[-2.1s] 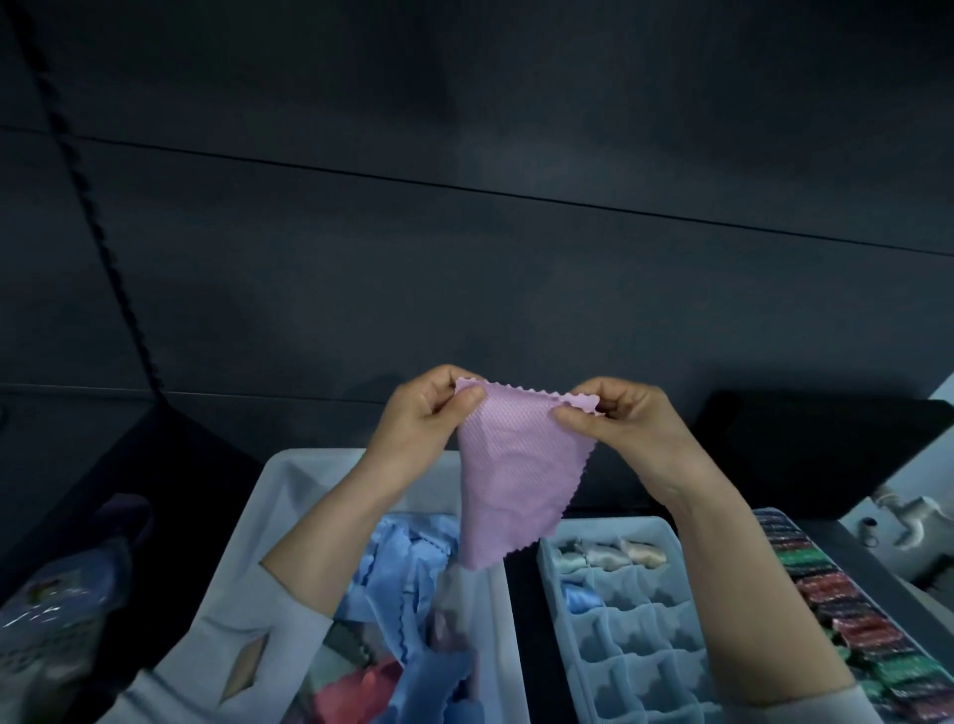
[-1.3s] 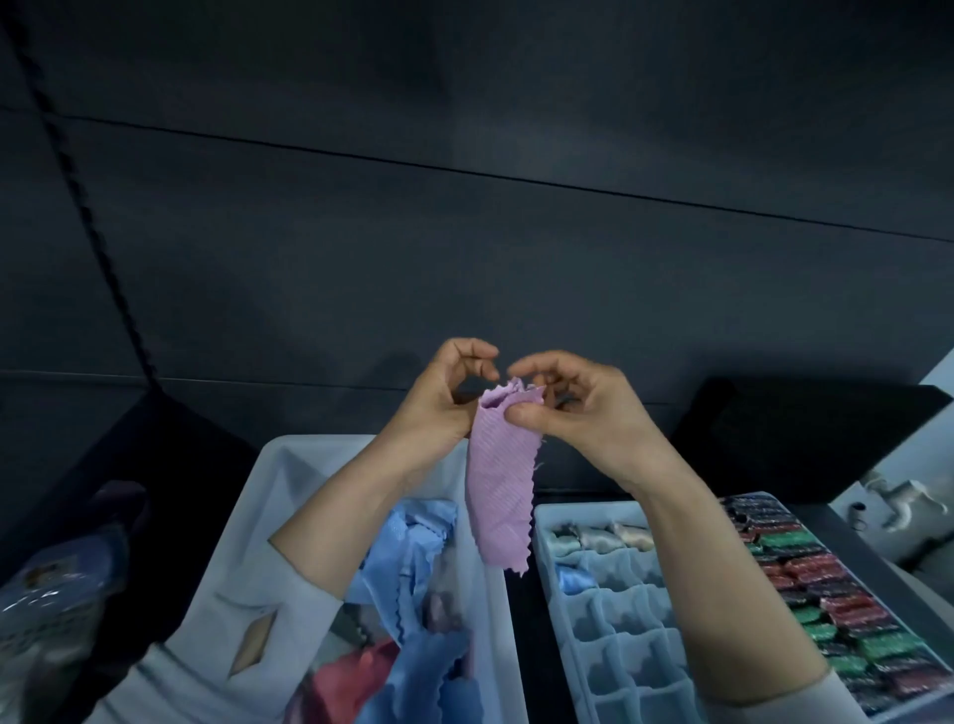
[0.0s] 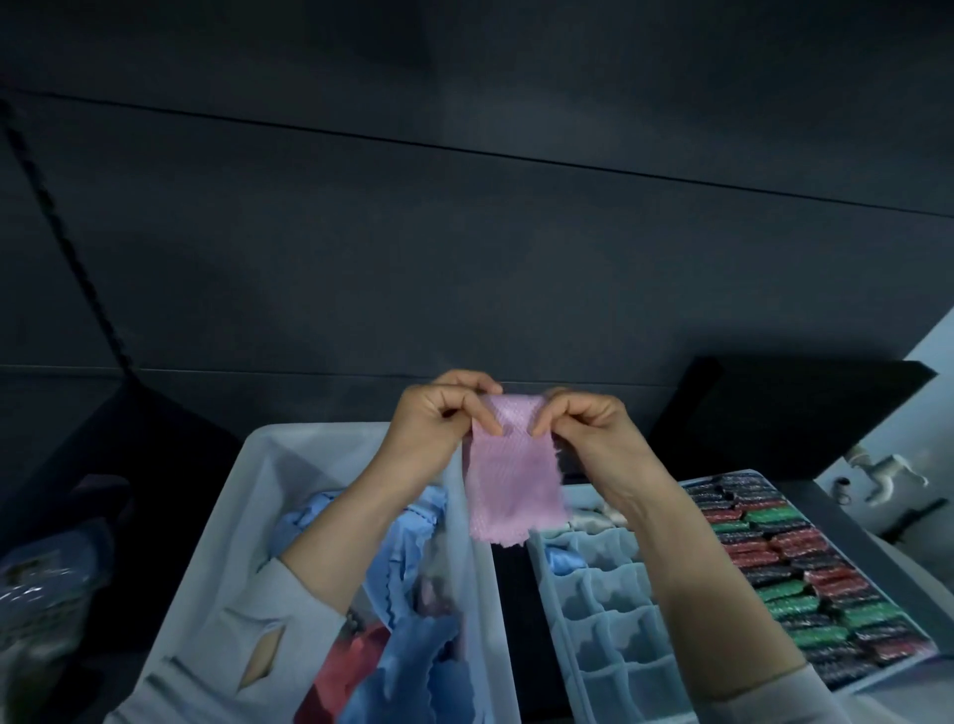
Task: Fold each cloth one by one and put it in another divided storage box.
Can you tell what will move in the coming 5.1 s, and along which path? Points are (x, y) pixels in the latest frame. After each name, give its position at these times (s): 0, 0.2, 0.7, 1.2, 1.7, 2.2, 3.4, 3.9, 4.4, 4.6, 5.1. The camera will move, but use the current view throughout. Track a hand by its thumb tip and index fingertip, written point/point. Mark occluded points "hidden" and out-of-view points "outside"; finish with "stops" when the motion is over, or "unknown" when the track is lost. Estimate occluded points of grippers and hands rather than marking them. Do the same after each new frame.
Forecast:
pink cloth: (514, 469) (514, 434) (496, 428) (501, 426) (551, 465) (632, 544) (595, 550) stops
light blue cloth: (398, 560) (398, 560) (398, 560) (398, 560) (398, 560) (398, 560) (398, 560) (380, 529) (395, 492) (402, 458) (484, 450)
left hand: (469, 426)/(500, 424) (473, 381)/(502, 373) (495, 431)/(495, 408) (498, 460)/(504, 422) (540, 472)/(541, 450) (610, 530)/(617, 531) (552, 561)/(553, 524) (375, 566)/(356, 538) (383, 455)/(378, 465) (378, 394)/(390, 410) (456, 404)/(452, 353)
right hand: (537, 423)/(530, 428) (546, 415)/(540, 424) (520, 438)/(526, 396) (522, 444)/(520, 453) (566, 472)/(569, 471) (651, 548)/(635, 545) (605, 546)/(596, 547) (474, 534)/(453, 522) (428, 472)/(412, 415) (433, 408)/(438, 396) (482, 366)/(481, 364)

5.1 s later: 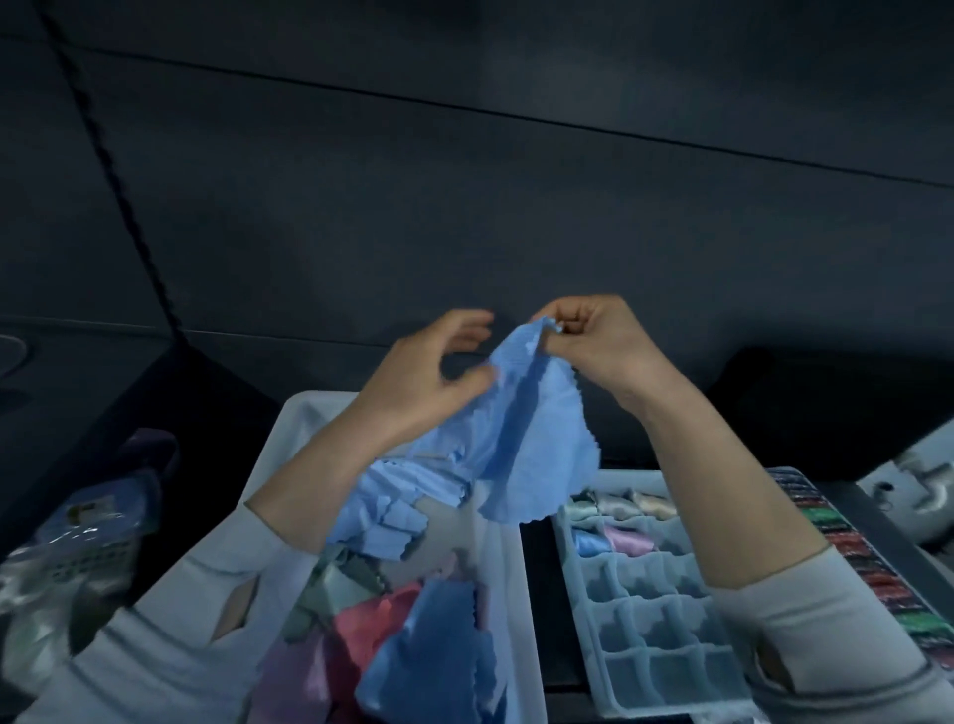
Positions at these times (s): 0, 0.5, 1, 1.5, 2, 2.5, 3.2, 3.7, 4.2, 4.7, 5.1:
light blue cloth: (525, 425) (485, 396) (513, 404) (531, 432) (544, 383) (561, 410) (516, 385) (582, 416) (541, 408) (541, 402) (547, 412)
left hand: (497, 379)/(494, 327) (437, 309)/(452, 308) (411, 310)/(416, 324) (542, 360)/(543, 359) (518, 439)/(501, 417) (513, 385)/(488, 331) (510, 308)/(497, 341) (547, 403)/(543, 369) (533, 325)/(507, 368) (541, 338)/(534, 352) (527, 328)/(545, 344)
right hand: (524, 341)/(523, 340) (546, 397)/(559, 406) (598, 360)/(615, 374) (543, 328)/(528, 339) (586, 320)/(572, 306) (595, 328)/(581, 338) (584, 348)/(579, 345) (595, 334)/(589, 346) (586, 324)/(602, 340) (592, 303)/(579, 306) (551, 402)/(540, 405)

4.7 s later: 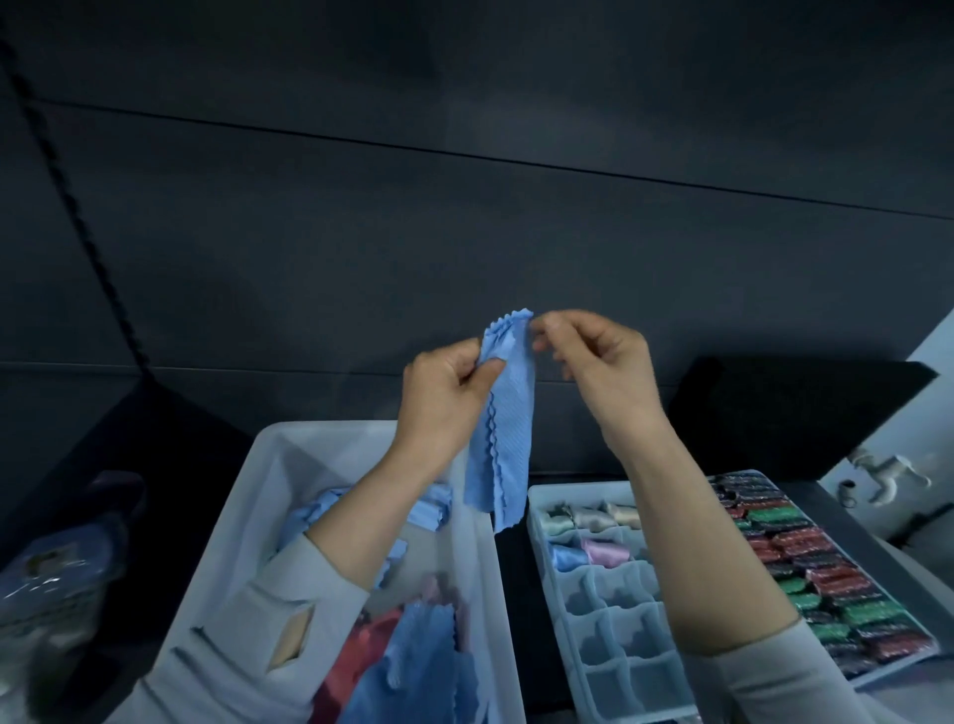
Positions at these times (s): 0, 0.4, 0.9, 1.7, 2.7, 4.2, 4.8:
light blue cloth: (502, 418) (511, 429) (535, 464) (516, 442) (580, 492) (665, 526) hidden
left hand: (500, 358)/(496, 371) (487, 349)/(506, 364) (492, 433)/(515, 421) (476, 395)/(488, 421) (545, 469)/(547, 455) (601, 558)/(599, 541) (534, 517)/(542, 498)
right hand: (545, 323)/(533, 327) (514, 418)/(505, 422) (549, 429)/(532, 434) (522, 442)/(526, 436) (585, 460)/(566, 443) (656, 562)/(640, 546) (607, 524)/(594, 516)

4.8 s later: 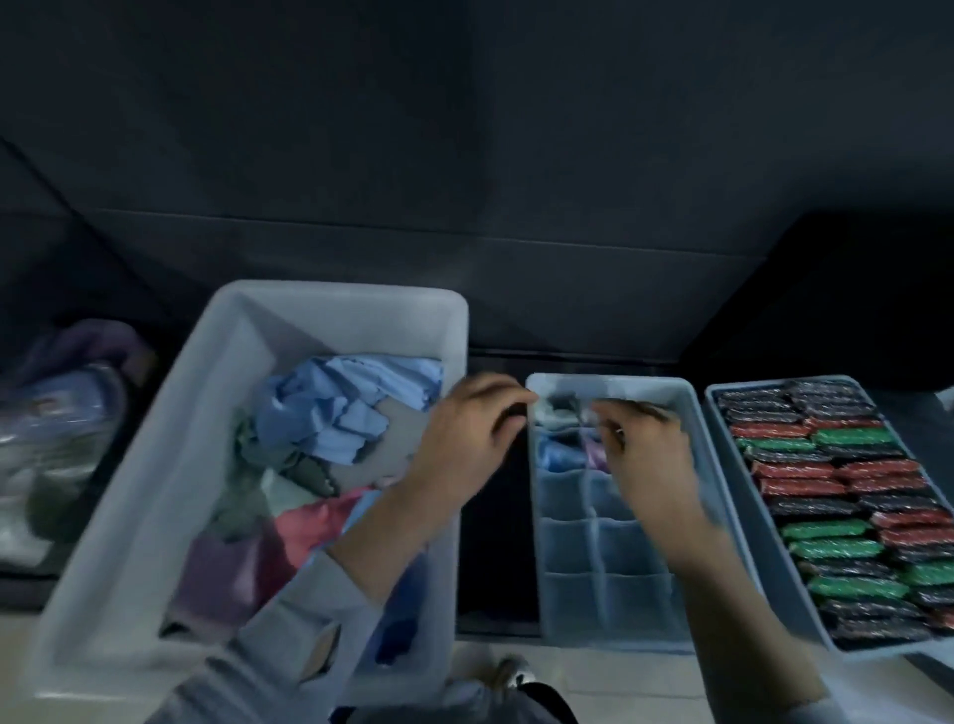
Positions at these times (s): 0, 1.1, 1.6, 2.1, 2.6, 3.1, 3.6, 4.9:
light blue cloth: (313, 413) (401, 373) (430, 327) (468, 333) (454, 310) (436, 281) (428, 367) (452, 294)
left hand: (513, 419)/(527, 397) (301, 248)/(317, 289) (279, 227)/(275, 233) (283, 208)/(295, 220) (302, 231)/(316, 228) (248, 196)/(237, 198) (405, 261)/(398, 259) (360, 195)/(396, 212)
right hand: (613, 431)/(598, 420) (374, 281)/(373, 293) (464, 277)/(467, 270) (539, 214)/(518, 220) (576, 203)/(570, 214) (593, 205)/(577, 201) (408, 230)/(392, 238) (496, 251)/(511, 236)

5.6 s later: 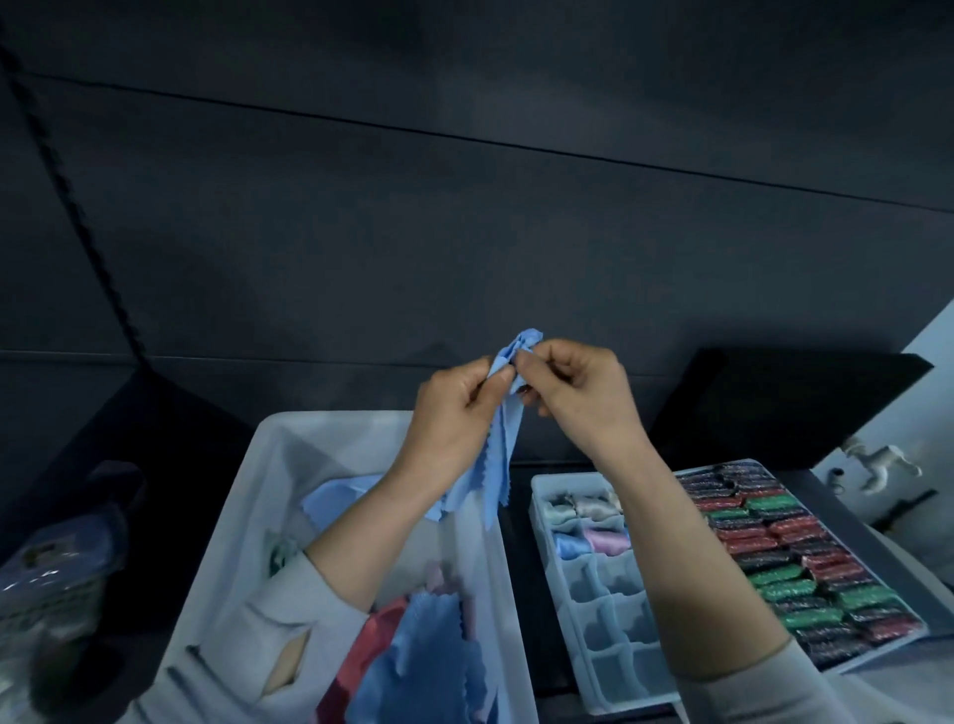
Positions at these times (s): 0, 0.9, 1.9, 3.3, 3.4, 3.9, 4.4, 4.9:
light blue cloth: (499, 425) (524, 471) (512, 438) (511, 449) (507, 452) (519, 499) (607, 525) (626, 554)
left hand: (511, 367)/(502, 399) (511, 416)/(520, 422) (491, 418)/(480, 386) (498, 429)/(512, 410) (491, 430)/(502, 416) (511, 476)/(514, 473) (579, 511)/(590, 500) (583, 569)/(574, 529)
right hand: (517, 356)/(518, 379) (518, 414)/(521, 440) (528, 463)/(511, 414) (529, 425)/(513, 417) (527, 434)/(514, 423) (559, 483)/(523, 471) (621, 532)/(609, 510) (641, 569)/(626, 543)

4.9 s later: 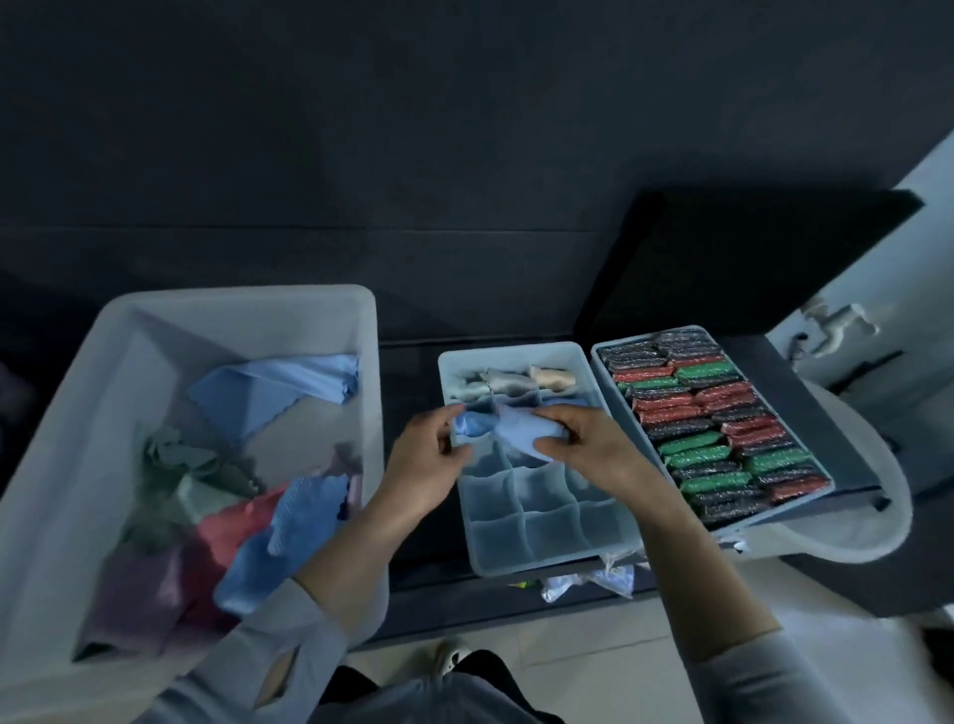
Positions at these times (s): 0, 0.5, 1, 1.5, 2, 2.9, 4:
light blue cloth: (525, 430) (484, 456) (473, 452) (476, 452) (474, 452) hidden (421, 461)
light blue cloth: (271, 391) (271, 391) (271, 391) (271, 391) (271, 391) (346, 378) (357, 308)
left hand: (471, 448)/(468, 407) (460, 478)/(466, 444) (458, 476)/(462, 446) (461, 477)/(461, 442) (462, 475)/(463, 440) (313, 339)/(313, 348) (230, 207)/(216, 264)
right hand: (537, 444)/(527, 419) (488, 468)/(482, 442) (477, 456)/(471, 439) (498, 463)/(492, 448) (471, 468)/(464, 451) (367, 363)/(359, 330) (295, 199)/(311, 211)

